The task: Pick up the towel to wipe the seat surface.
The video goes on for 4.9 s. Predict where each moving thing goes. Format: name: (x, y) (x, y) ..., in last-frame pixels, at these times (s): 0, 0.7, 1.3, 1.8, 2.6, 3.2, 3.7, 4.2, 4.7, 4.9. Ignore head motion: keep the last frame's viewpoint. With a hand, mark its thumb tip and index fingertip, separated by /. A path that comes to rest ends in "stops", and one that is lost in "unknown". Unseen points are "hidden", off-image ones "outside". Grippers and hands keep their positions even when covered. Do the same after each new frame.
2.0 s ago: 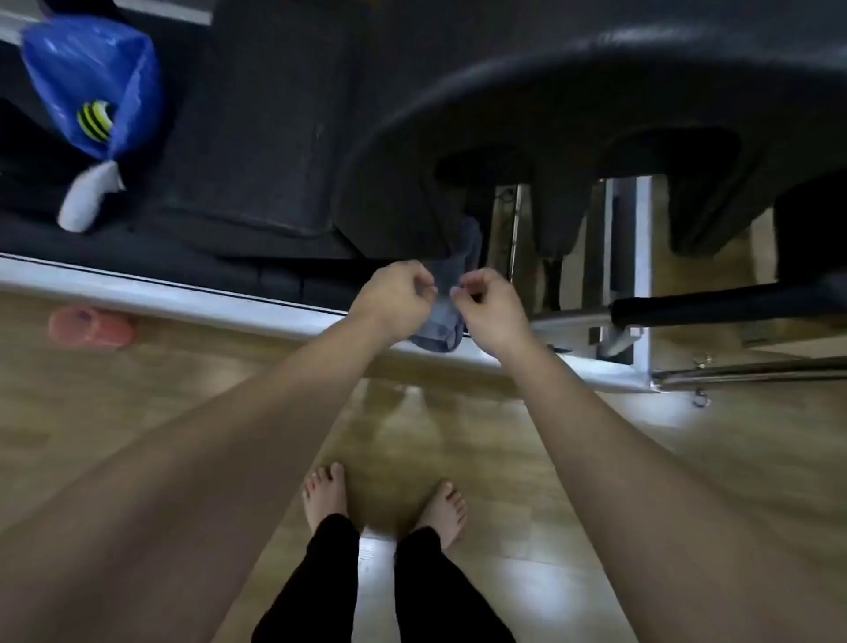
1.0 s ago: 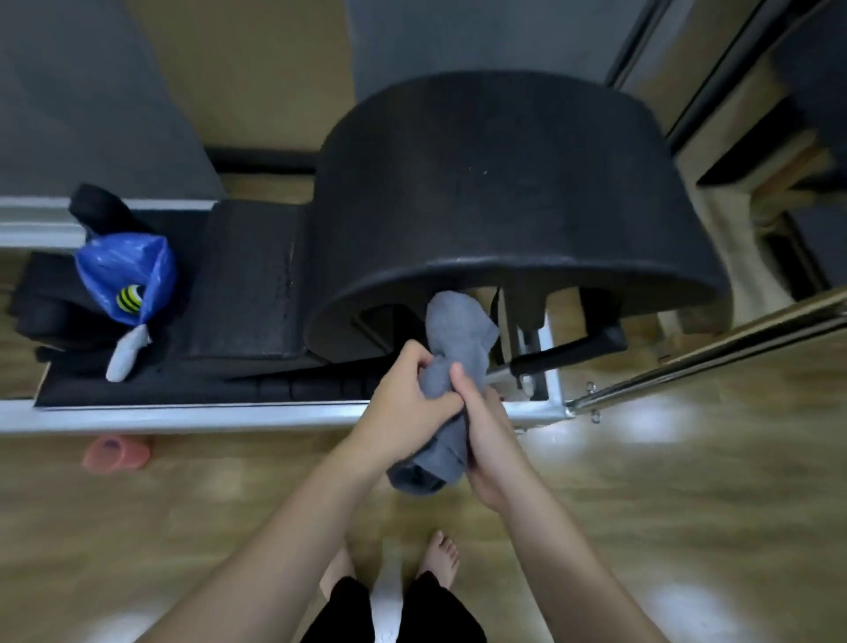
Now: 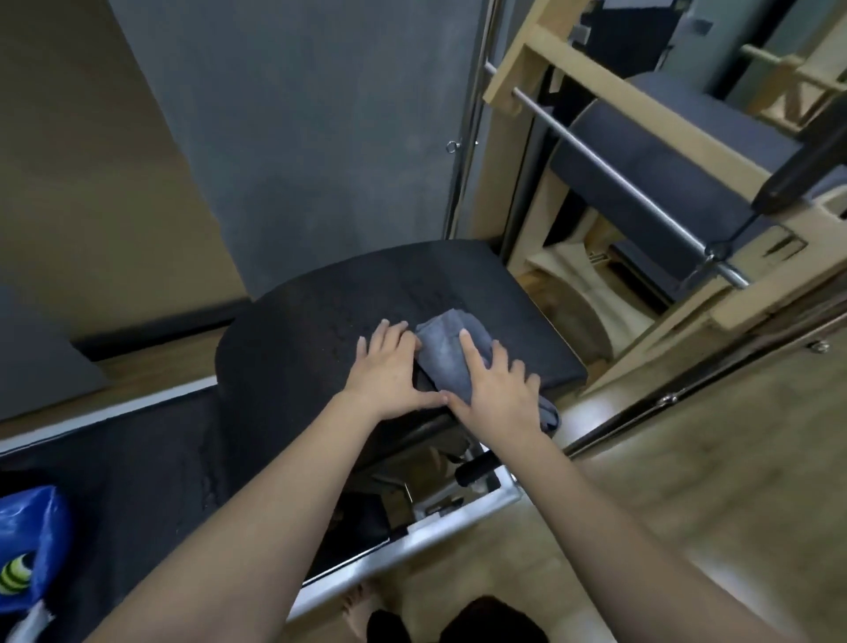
gray towel: (474, 365) (534, 316) (554, 324) (524, 316) (555, 339) (537, 321) (507, 276) (488, 264) (441, 274) (492, 268)
left hand: (450, 396)/(419, 343) (456, 370)/(430, 309) (462, 361)/(424, 292) (462, 358)/(422, 292) (463, 359)/(422, 291) (461, 360)/(422, 291) (461, 357)/(422, 289) (460, 356)/(422, 288) (461, 354)/(423, 285) (455, 345)/(404, 287)
right hand: (442, 390)/(470, 330) (517, 306)/(538, 283) (544, 309)/(562, 297) (520, 305)/(533, 285) (544, 327)/(557, 307) (527, 309)/(540, 288) (502, 264)/(512, 253) (483, 256)/(490, 240) (438, 273)/(434, 245) (486, 254)/(497, 242)

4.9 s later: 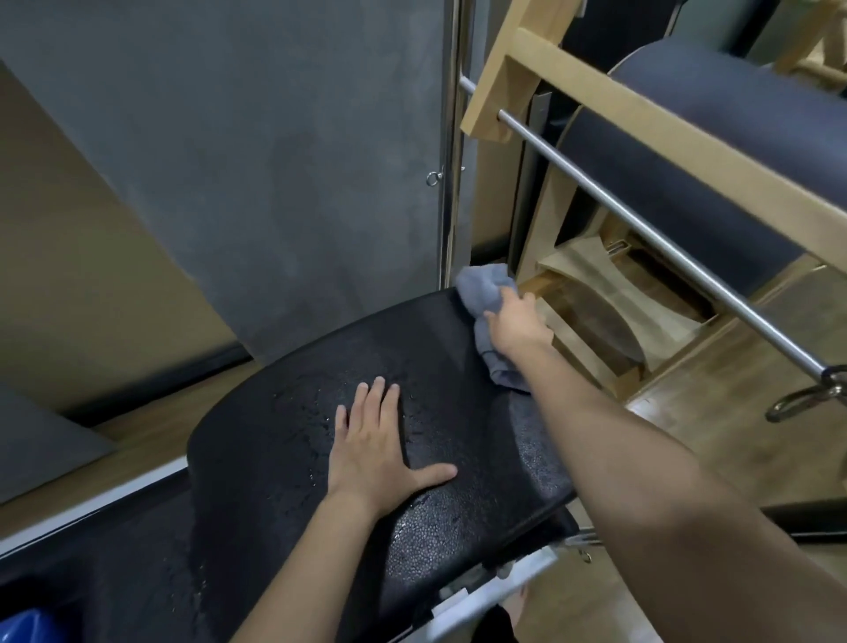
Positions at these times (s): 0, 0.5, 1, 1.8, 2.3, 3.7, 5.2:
gray towel: (498, 323) (434, 353) (383, 429) (458, 399) (409, 517) (437, 469) (372, 462)
left hand: (457, 464)/(388, 379) (286, 486)/(284, 476) (284, 491)/(292, 485) (287, 489)/(292, 486) (281, 493)/(286, 485) (276, 500)/(288, 476) (284, 577)/(251, 548)
right hand: (488, 310)/(501, 291) (428, 346)/(428, 312) (389, 454)/(373, 405) (449, 397)/(453, 358) (409, 552)/(398, 489) (438, 480)/(433, 433) (361, 483)/(346, 441)

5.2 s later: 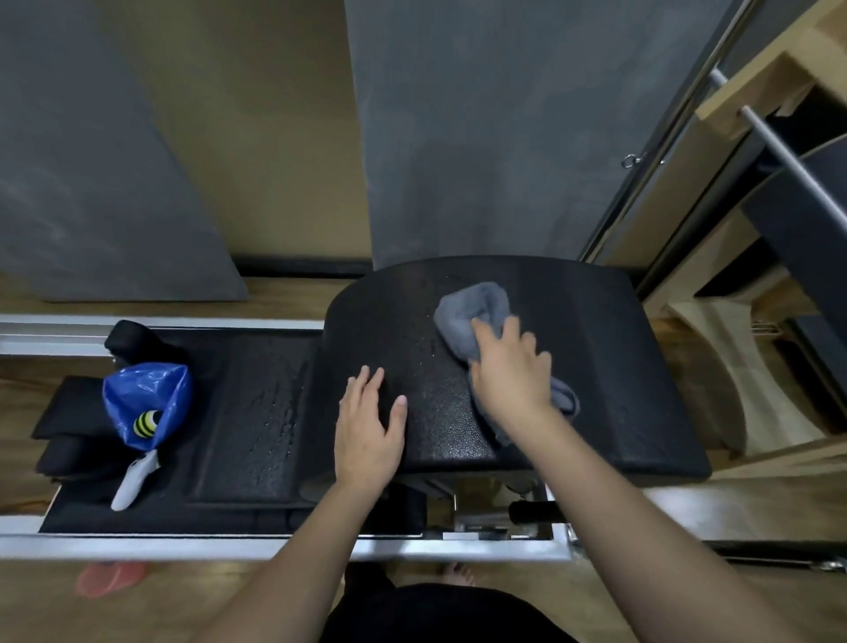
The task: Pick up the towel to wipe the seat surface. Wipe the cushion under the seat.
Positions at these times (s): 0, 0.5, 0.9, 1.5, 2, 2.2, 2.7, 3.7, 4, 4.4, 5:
gray towel: (492, 353) (485, 306) (402, 368) (375, 372) (381, 342) (374, 370) (386, 369) (356, 370) (338, 353) (322, 367) (300, 412)
left hand: (400, 396)/(379, 370) (388, 421)/(340, 397) (392, 423)/(336, 393) (393, 423)/(337, 401) (393, 424)/(336, 395) (394, 426)/(335, 397) (349, 417)/(334, 397) (307, 475)/(317, 480) (291, 485)/(306, 484) (284, 488)/(299, 486) (269, 494)/(282, 484)
right hand: (478, 364)/(480, 328) (472, 303)/(479, 282) (403, 377)/(394, 343) (378, 395)/(359, 363) (384, 364)/(369, 334) (374, 386)/(361, 355) (393, 400)/(377, 366) (348, 374)/(332, 353) (332, 367)/(319, 350) (319, 372)/(300, 353) (306, 421)/(281, 402)

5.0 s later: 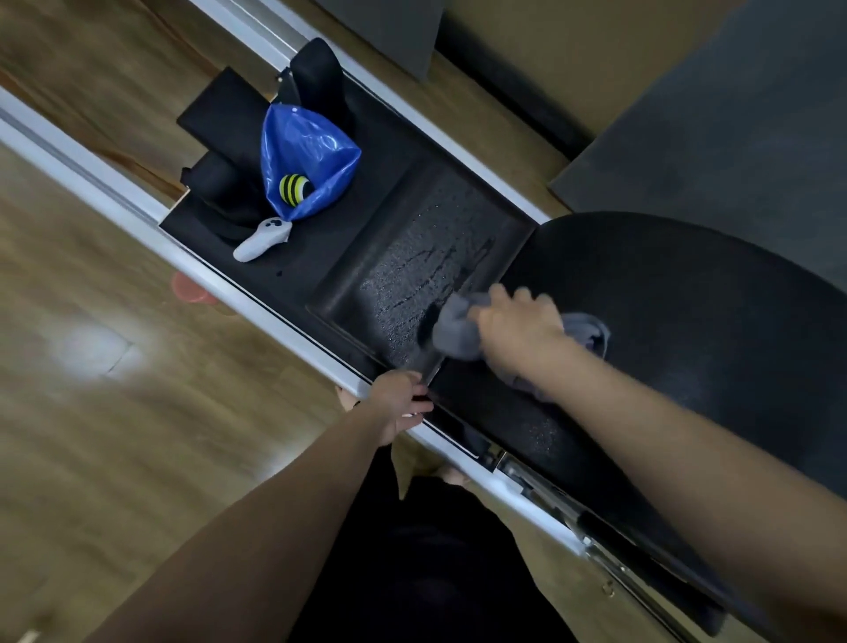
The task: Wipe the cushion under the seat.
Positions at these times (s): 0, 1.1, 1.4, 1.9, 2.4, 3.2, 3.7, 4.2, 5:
gray towel: (503, 338) (454, 330) (440, 336) (455, 251) (463, 248) (440, 279) (399, 294) (445, 212) (397, 234)
left hand: (411, 380)/(425, 378) (363, 306)/(351, 271) (363, 307)/(350, 271) (369, 264)/(360, 249) (369, 253)/(370, 239) (367, 256)/(369, 241) (367, 259)/(371, 244) (364, 257)/(372, 241) (346, 233)/(363, 238)
right hand: (507, 357)/(483, 307) (432, 322)/(435, 299) (424, 323)/(434, 301) (430, 264)/(460, 233) (448, 254)/(476, 227) (426, 284)/(456, 259) (382, 308)/(403, 271) (425, 214)/(447, 183) (379, 254)/(390, 217)

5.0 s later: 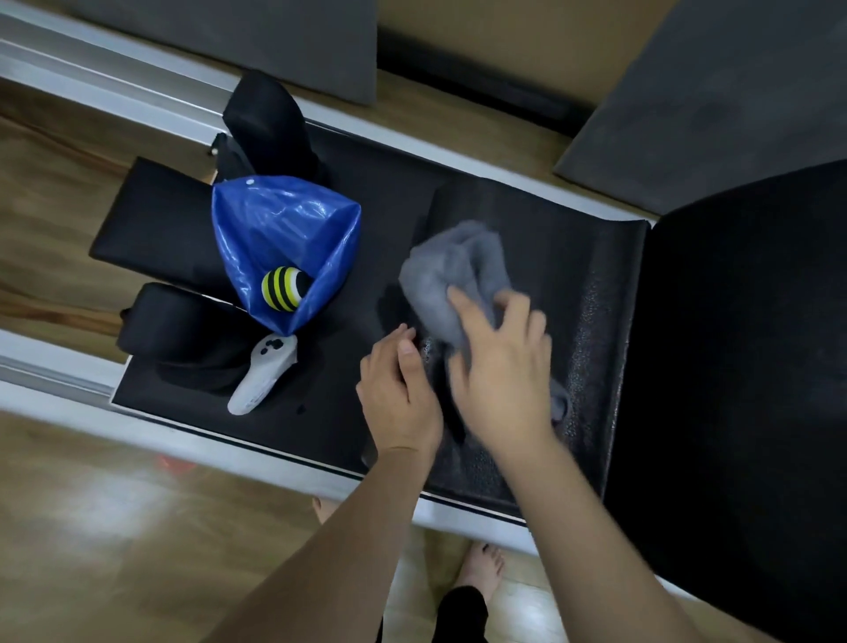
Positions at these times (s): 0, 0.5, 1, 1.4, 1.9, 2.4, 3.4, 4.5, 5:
gray towel: (474, 313) (497, 249) (441, 342) (419, 351) (436, 258) (429, 337) (549, 331) (572, 416) (582, 449)
left hand: (399, 342)/(416, 333) (408, 338)/(406, 331) (315, 346)/(363, 341) (297, 343)/(351, 342) (305, 354)/(350, 356) (319, 369)/(345, 361) (458, 377)/(456, 317) (445, 404)/(481, 327) (440, 399)/(482, 327)
right hand: (454, 352)/(455, 291) (485, 249)/(492, 200) (425, 371)/(423, 313) (401, 370)/(393, 340) (414, 264)/(409, 235) (419, 362)/(417, 305) (537, 349)/(557, 298) (560, 449)/(594, 391) (568, 480)/(593, 437)

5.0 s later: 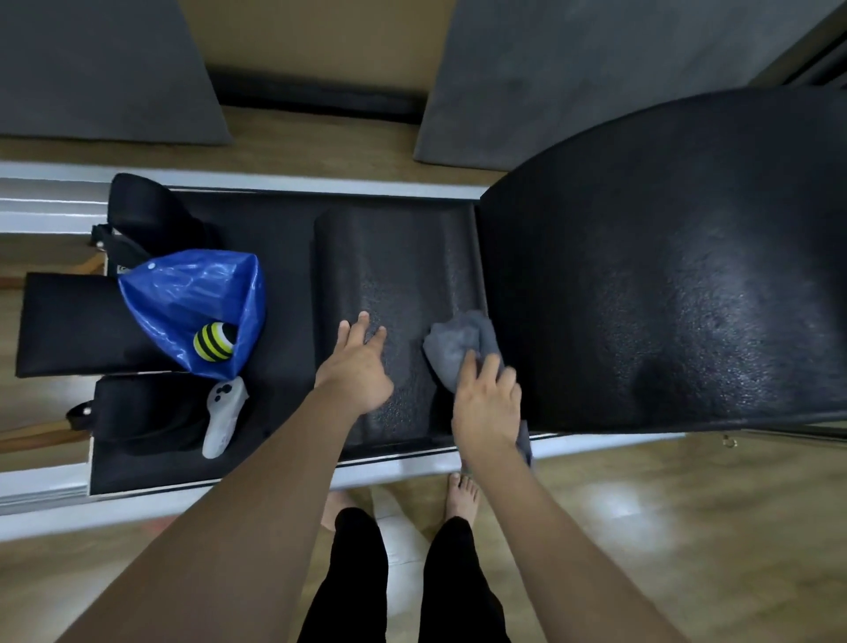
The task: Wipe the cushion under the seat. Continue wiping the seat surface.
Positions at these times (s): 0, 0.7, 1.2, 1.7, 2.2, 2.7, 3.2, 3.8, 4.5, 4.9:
gray towel: (472, 377) (435, 413) (428, 372) (598, 338) (615, 372) (778, 206) outside outside outside outside
left hand: (366, 380)/(380, 320) (372, 375)/(379, 321) (371, 379)/(383, 325) (394, 406)/(402, 356) (534, 406)/(531, 379) (647, 343)/(631, 280) (693, 289)/(664, 247) (759, 292)/(730, 256) (829, 327)/(817, 256) (844, 354)/(803, 268)
right hand: (470, 400)/(478, 366) (419, 452)/(435, 404) (414, 396)/(424, 350) (593, 362)/(590, 316) (599, 389)/(582, 364) (759, 230)/(766, 189) outside outside outside outside

